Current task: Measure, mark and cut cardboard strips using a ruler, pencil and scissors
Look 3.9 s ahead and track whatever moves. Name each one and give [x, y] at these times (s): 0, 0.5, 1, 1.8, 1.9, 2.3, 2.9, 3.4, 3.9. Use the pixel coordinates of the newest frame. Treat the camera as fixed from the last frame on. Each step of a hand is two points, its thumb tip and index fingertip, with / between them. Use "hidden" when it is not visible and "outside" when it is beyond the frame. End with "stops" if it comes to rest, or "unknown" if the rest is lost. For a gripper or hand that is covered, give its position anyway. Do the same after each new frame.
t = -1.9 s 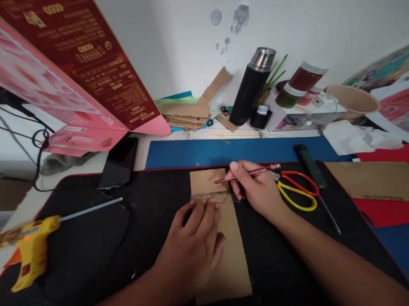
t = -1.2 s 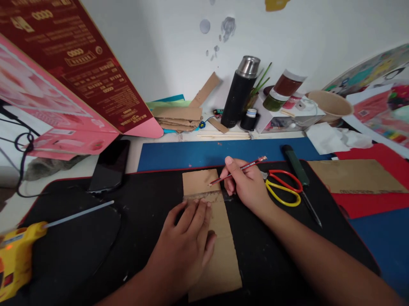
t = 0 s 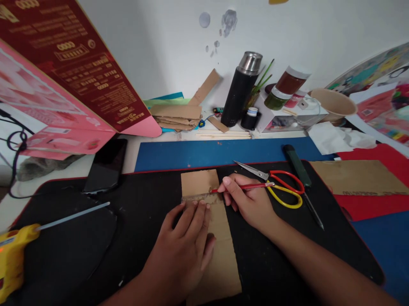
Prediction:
red pencil: [242, 188] [241, 188] [242, 188] [242, 188] [242, 187] [242, 188] [241, 188] [250, 187] [255, 183]
right hand: [223, 177]/[219, 193] [223, 177]/[219, 194] [223, 177]/[219, 193] [223, 177]/[220, 194] [224, 177]/[220, 193] [223, 178]/[219, 194] [223, 178]/[219, 194] [231, 175]/[225, 192] [235, 172]/[231, 190]

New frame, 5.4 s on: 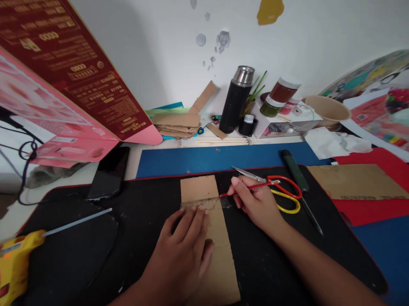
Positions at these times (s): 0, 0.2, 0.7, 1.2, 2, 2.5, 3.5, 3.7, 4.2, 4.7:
red pencil: [250, 189] [250, 188] [254, 188] [255, 189] [251, 192] [259, 189] [270, 188] [266, 187] [259, 189] [256, 190]
clear plastic ruler: [206, 204] [206, 204] [207, 204] [207, 204] [207, 204] [208, 204] [211, 181] stops
left hand: [212, 235]/[212, 215] [212, 235]/[212, 216] [212, 237]/[211, 215] [213, 237]/[211, 216] [213, 237]/[211, 215] [209, 235]/[211, 215] [215, 212]/[210, 191] [211, 210]/[209, 189] [210, 208]/[206, 188] [208, 207]/[206, 188]
right hand: [231, 177]/[229, 196] [231, 177]/[230, 195] [238, 174]/[233, 192] [239, 175]/[234, 192] [233, 178]/[229, 195] [244, 174]/[236, 191] [252, 172]/[242, 190] [248, 173]/[239, 191] [240, 177]/[234, 194] [235, 180]/[231, 197]

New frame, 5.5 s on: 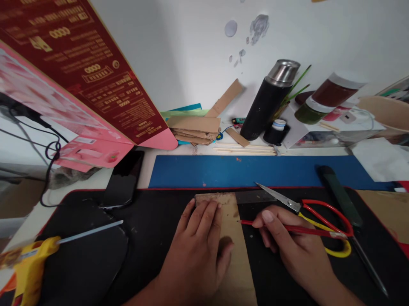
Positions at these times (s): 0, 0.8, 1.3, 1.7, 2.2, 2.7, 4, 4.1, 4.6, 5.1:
red pencil: [291, 229] [288, 229] [288, 228] [288, 228] [289, 227] [288, 215] [245, 186] stops
clear plastic ruler: [231, 198] [231, 198] [231, 198] [231, 198] [231, 198] [230, 199] [222, 198] stops
right hand: [261, 210]/[253, 230] [259, 211]/[251, 230] [259, 212]/[251, 230] [259, 210]/[251, 230] [259, 210]/[252, 228] [261, 194]/[252, 217] [225, 173]/[223, 190] stops

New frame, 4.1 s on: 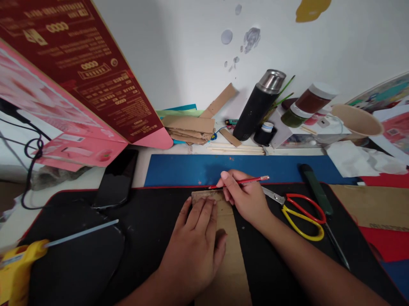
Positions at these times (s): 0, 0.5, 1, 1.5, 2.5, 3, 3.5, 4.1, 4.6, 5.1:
right hand: [221, 171]/[219, 187] [221, 173]/[218, 189] [222, 171]/[220, 188] [221, 170]/[220, 189] [220, 171]/[220, 189] [221, 171]/[220, 190] [230, 170]/[224, 188] [227, 172]/[223, 190] [218, 181]/[217, 197] [218, 181]/[216, 197]

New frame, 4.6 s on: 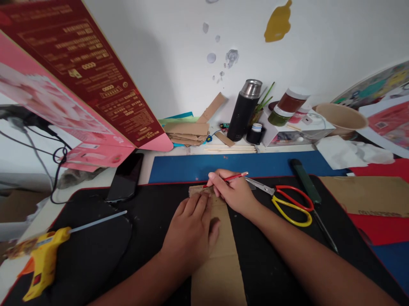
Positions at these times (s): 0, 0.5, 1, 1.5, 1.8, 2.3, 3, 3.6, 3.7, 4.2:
red pencil: [226, 180] [226, 180] [229, 177] [231, 177] [231, 177] [231, 177] [229, 178] [234, 175] stops
right hand: [209, 173]/[209, 187] [209, 173]/[209, 188] [212, 169]/[213, 185] [215, 167]/[216, 185] [215, 167]/[215, 184] [215, 169]/[215, 185] [214, 169]/[215, 185] [219, 167]/[219, 184] stops

